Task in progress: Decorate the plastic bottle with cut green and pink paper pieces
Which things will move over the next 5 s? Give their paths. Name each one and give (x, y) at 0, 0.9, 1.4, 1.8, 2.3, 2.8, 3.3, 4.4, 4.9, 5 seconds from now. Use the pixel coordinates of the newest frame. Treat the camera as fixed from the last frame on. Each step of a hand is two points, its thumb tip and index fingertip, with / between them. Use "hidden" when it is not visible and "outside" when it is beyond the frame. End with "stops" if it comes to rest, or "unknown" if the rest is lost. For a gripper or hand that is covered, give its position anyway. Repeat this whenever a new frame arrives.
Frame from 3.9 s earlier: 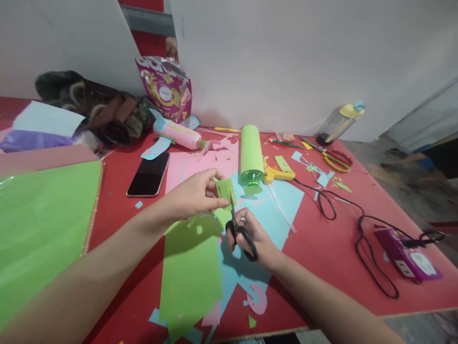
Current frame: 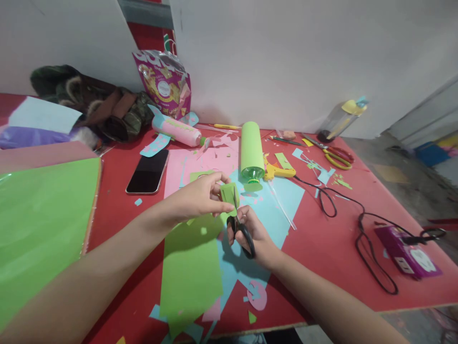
black-handled scissors: (238, 220) (239, 220) (239, 220) (239, 220) (239, 219) (239, 218) (240, 217) (245, 208) (252, 207) (252, 207)
small green paper piece: (229, 197) (230, 200) (231, 202) (231, 202) (231, 202) (231, 202) (230, 201) (230, 202) (232, 219) (231, 221)
left hand: (234, 209)/(230, 188) (236, 211)/(232, 192) (237, 213)/(235, 195) (237, 212)/(235, 194) (238, 212)/(233, 194) (238, 212)/(233, 193) (238, 212)/(233, 193) (236, 213)/(233, 194) (233, 233)/(242, 209) (232, 233)/(243, 211)
right hand: (238, 234)/(239, 223) (238, 232)/(239, 222) (242, 232)/(240, 222) (241, 231)/(240, 221) (240, 230)/(240, 222) (238, 230)/(240, 222) (236, 230)/(240, 222) (241, 220)/(248, 217) (235, 220)/(255, 209) (235, 220)/(255, 210)

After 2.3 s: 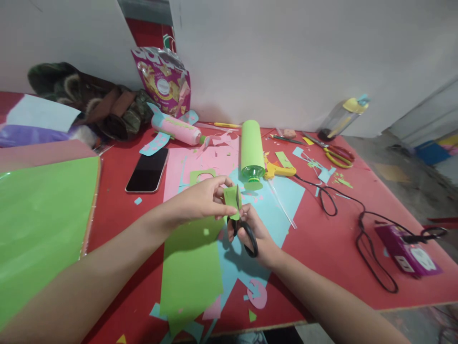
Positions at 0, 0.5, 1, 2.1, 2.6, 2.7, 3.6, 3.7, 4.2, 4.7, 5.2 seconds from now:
black-handled scissors: (239, 218) (239, 217) (240, 216) (245, 207) (252, 206) (252, 206) (255, 203) (256, 203) (257, 202) (258, 202) (242, 210)
small green paper piece: (232, 201) (231, 201) (231, 200) (230, 201) (233, 218) (232, 220) (235, 211) (235, 210) (235, 209) (234, 202) (218, 184)
left hand: (238, 211)/(234, 193) (238, 211)/(234, 192) (238, 211)/(234, 192) (236, 212)/(233, 193) (233, 232)/(242, 208) (232, 232)/(243, 210) (221, 208)/(225, 207) (218, 207)/(223, 205) (242, 215)/(236, 219) (238, 204)/(229, 217) (229, 184)/(218, 201)
right hand: (241, 229)/(241, 221) (238, 229)/(240, 221) (237, 230)/(240, 221) (241, 219)/(248, 216) (236, 219)/(255, 209) (235, 219)/(255, 209) (242, 213)/(259, 206) (243, 213)/(260, 206) (243, 212)/(261, 205) (244, 210)/(261, 205) (246, 223)/(244, 214)

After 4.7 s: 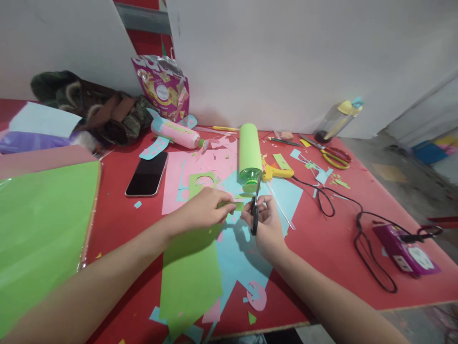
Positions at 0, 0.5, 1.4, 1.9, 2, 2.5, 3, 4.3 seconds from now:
black-handled scissors: (255, 204) (240, 211) (238, 214) (238, 214) (238, 214) (238, 212) (238, 212) (250, 209)
small green paper piece: (233, 204) (216, 187) (223, 193) (223, 193) (223, 193) (223, 192) (222, 192) (227, 217)
left hand: (236, 206)/(227, 219) (227, 186)/(216, 203) (230, 193)/(224, 206) (229, 193)/(225, 207) (229, 193)/(225, 207) (229, 193)/(225, 206) (229, 193)/(225, 207) (232, 220)/(220, 230)
right hand: (242, 212)/(259, 206) (244, 224)/(242, 215) (244, 224)/(241, 218) (244, 223)/(241, 218) (243, 222)/(241, 218) (240, 222)/(242, 217) (238, 223)/(242, 218) (235, 221)/(254, 212)

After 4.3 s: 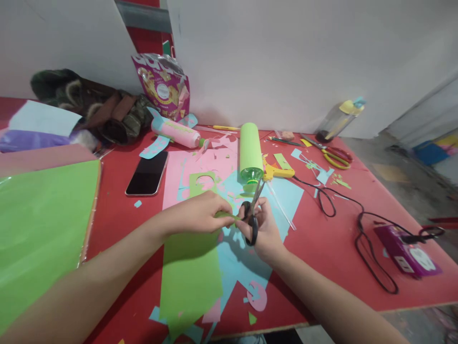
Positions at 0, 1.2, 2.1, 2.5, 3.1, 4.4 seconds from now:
black-handled scissors: (251, 209) (258, 203) (235, 216) stops
small green paper piece: (228, 217) (240, 207) (228, 190) stops
left hand: (232, 220)/(221, 230) (240, 203)/(228, 219) (226, 185)/(221, 190) stops
right hand: (236, 221)/(254, 212) (240, 215)/(259, 207) (241, 231)/(239, 224) stops

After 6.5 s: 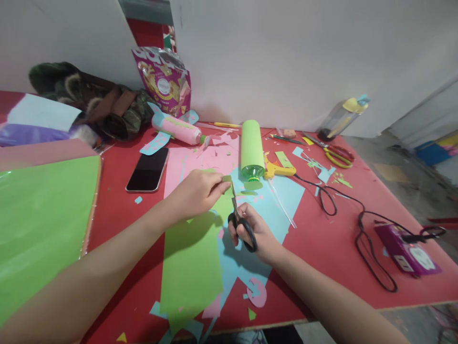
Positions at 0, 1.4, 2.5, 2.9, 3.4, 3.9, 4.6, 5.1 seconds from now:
small green paper piece: (226, 184) (225, 186) (226, 189) (230, 196) (232, 198) (233, 197) (232, 197) (229, 198)
left hand: (229, 183)/(221, 194) (228, 184)/(214, 198) (230, 187)/(212, 199) (235, 195)/(215, 206) (235, 199)/(218, 209) (238, 196)/(223, 210) (239, 196)/(224, 209) (238, 197)/(217, 211)

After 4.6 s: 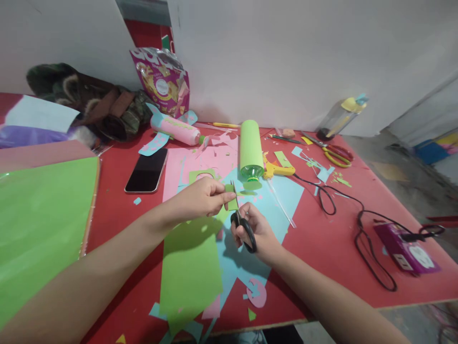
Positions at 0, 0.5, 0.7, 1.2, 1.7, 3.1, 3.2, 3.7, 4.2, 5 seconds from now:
small green paper piece: (231, 197) (228, 198) (228, 199) (230, 199) (231, 198) (233, 204) (233, 204) (234, 205) (234, 204) (232, 207)
left hand: (238, 196)/(223, 209) (237, 197)/(216, 211) (236, 198)/(213, 213) (234, 197)/(213, 210) (235, 197)/(220, 211) (237, 202)/(215, 215) (239, 203)/(216, 216) (240, 204)/(217, 217) (240, 202)/(218, 215) (238, 207)/(218, 221)
right hand: (238, 228)/(243, 222) (237, 231)/(242, 222) (244, 233)/(242, 223) (242, 234)/(241, 223) (240, 232)/(242, 221) (242, 235)/(243, 223) (243, 235)/(243, 223) (245, 236)/(243, 224) (241, 234)/(244, 223) (240, 236)/(241, 225)

